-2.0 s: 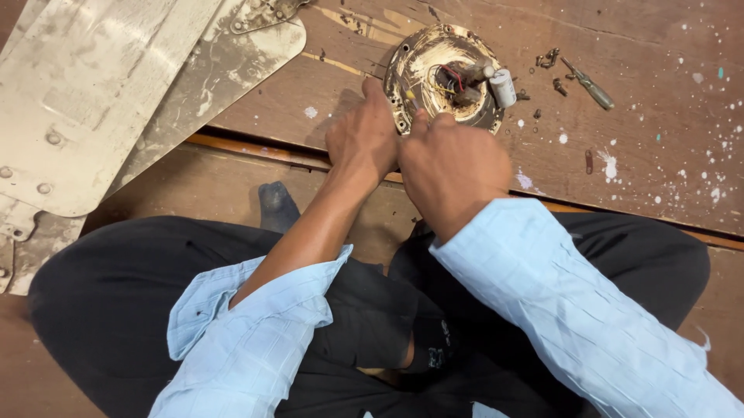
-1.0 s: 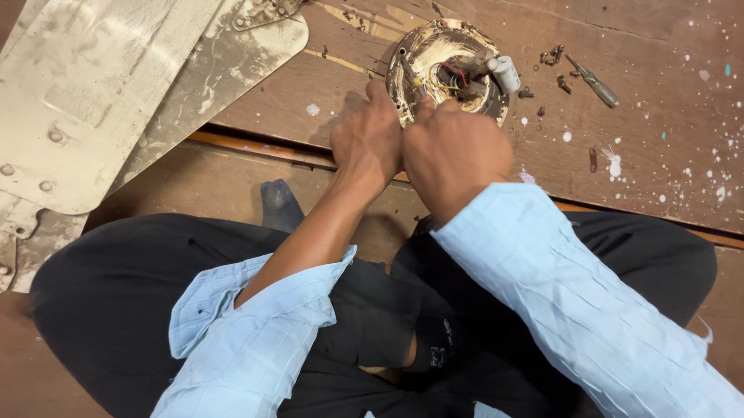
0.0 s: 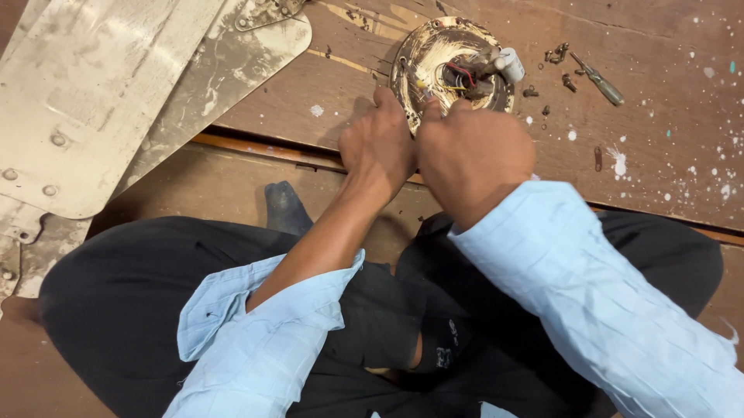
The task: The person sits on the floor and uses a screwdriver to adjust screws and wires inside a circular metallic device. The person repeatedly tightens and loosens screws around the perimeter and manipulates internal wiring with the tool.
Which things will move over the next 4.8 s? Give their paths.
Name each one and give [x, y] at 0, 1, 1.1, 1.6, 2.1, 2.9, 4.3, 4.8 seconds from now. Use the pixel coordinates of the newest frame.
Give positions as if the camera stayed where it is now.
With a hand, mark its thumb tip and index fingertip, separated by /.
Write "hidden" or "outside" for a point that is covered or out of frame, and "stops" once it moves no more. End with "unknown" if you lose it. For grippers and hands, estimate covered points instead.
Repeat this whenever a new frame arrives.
purple-handled screwdriver-like tool: [424, 92] [445, 136] [443, 129] [436, 156] [433, 106] [447, 60] [424, 94] [427, 98]
left hand: [412, 133]/[383, 108] [399, 123]/[394, 129] [403, 122]/[392, 128] [401, 116]/[393, 127] [398, 117]/[391, 122] [393, 118]/[391, 114] [402, 127]/[389, 124] [399, 125]/[390, 124]
right hand: [438, 138]/[440, 113] [483, 162]/[472, 153] [492, 152]/[476, 148] [462, 211]/[443, 160] [478, 102]/[478, 111] [481, 87]/[469, 62] [449, 138]/[442, 116] [445, 145]/[442, 112]

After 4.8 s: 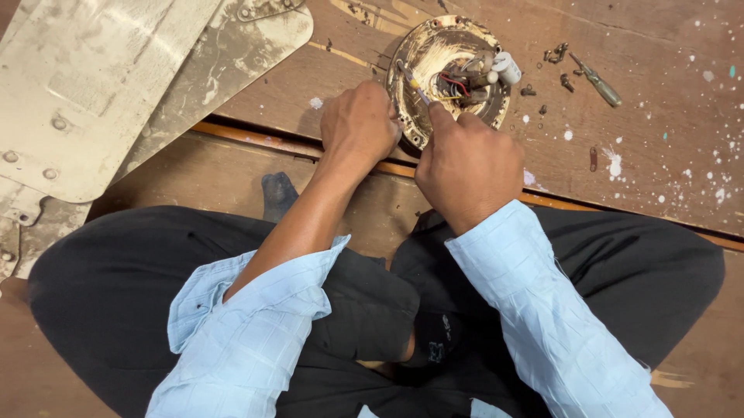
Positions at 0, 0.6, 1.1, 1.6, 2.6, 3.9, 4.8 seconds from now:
purple-handled screwdriver-like tool: [421, 93] [453, 115] [435, 124] [432, 135] [433, 142] [438, 156] [440, 159]
left hand: [393, 120]/[384, 119] [396, 120]/[387, 118] [410, 128]/[377, 88] [406, 133]/[386, 83] [388, 107]/[389, 76] [408, 139]/[382, 77] [396, 119]/[384, 65]
right hand: [438, 141]/[436, 108] [478, 147]/[475, 124] [458, 168]/[452, 136] [460, 177]/[453, 148] [455, 189]/[447, 151] [463, 202]/[453, 163] [460, 204]/[454, 167]

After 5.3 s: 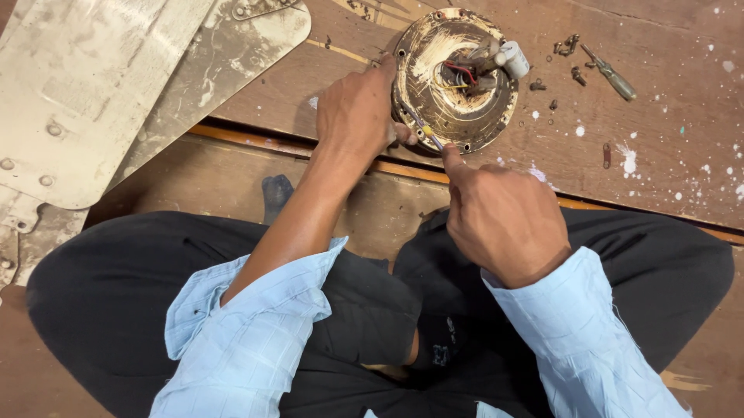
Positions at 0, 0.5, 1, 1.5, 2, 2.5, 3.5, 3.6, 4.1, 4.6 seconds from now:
left hand: [409, 131]/[383, 60] [392, 98]/[383, 62] [406, 119]/[381, 76] [402, 119]/[382, 68] [394, 100]/[381, 57] [394, 103]/[382, 60] [389, 94]/[379, 62] [386, 97]/[379, 62] [385, 89]/[382, 61] [387, 85]/[381, 70]
right hand: [461, 184]/[452, 152] [461, 188]/[452, 146] [459, 184]/[448, 149] [459, 191]/[447, 142] [461, 198]/[449, 149] [460, 200]/[448, 151] [454, 192]/[440, 140] [454, 203]/[443, 148] [458, 198]/[447, 149] [457, 188]/[443, 140]

